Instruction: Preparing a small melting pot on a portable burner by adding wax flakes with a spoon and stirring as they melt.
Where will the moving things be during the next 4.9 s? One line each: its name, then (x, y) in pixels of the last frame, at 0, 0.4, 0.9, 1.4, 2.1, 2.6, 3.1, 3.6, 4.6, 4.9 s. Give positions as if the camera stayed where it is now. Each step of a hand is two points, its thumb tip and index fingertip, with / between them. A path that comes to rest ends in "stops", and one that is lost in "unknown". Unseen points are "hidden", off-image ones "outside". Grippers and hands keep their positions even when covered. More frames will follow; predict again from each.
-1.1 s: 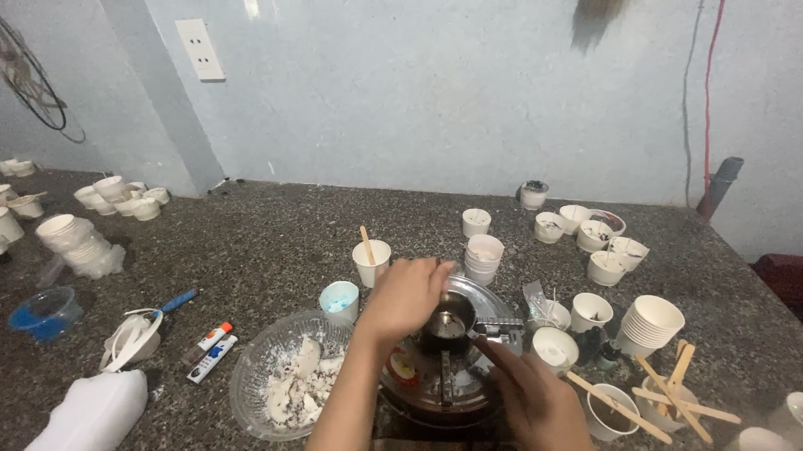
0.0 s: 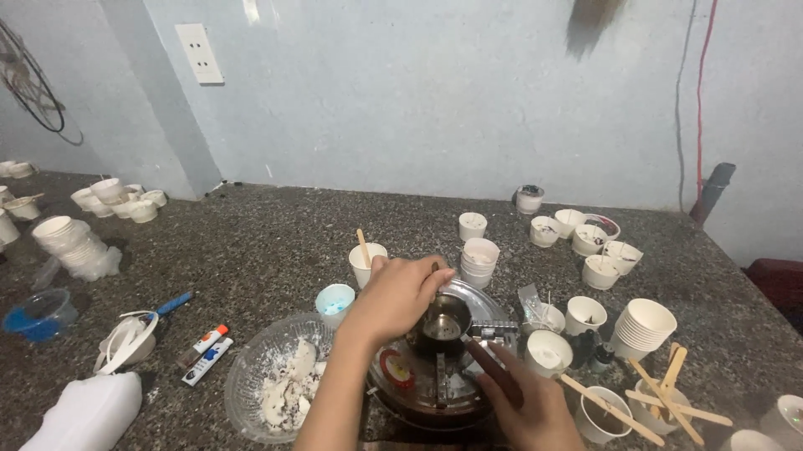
small metal melting pot with wooden handle: (444, 321) (449, 310) (454, 303) (454, 305) (453, 308) (453, 311) stops
left hand: (451, 272)/(447, 291) (459, 270)/(451, 292) (424, 237)/(438, 260) (444, 247)/(450, 269) (457, 260)/(456, 279) (466, 275)/(463, 301) (450, 261)/(445, 289) (458, 272)/(472, 278) (467, 282)/(474, 300) (454, 273)/(466, 277)
right hand: (481, 380)/(488, 356) (500, 372)/(491, 345) (500, 372)/(500, 340) (502, 371)/(497, 340) (500, 371)/(495, 341) (500, 371)/(495, 341) stops

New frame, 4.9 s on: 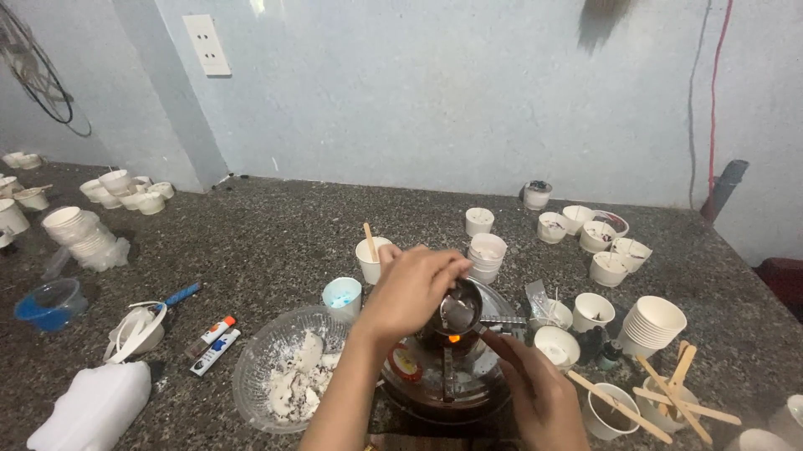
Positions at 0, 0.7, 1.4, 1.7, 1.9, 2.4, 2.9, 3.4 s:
left hand: (463, 267)/(475, 271) (465, 265)/(464, 285) (471, 280)/(468, 303) (472, 273)/(475, 300) (462, 270)/(456, 293) (465, 274)/(451, 296) (467, 271)/(451, 302) (472, 276)/(450, 311)
right hand: (502, 366)/(499, 341) (504, 366)/(495, 338) (502, 367)/(496, 338) (505, 368)/(496, 341) (503, 369)/(497, 341) (502, 364)/(494, 348) (481, 384)/(482, 355) (477, 390)/(482, 351)

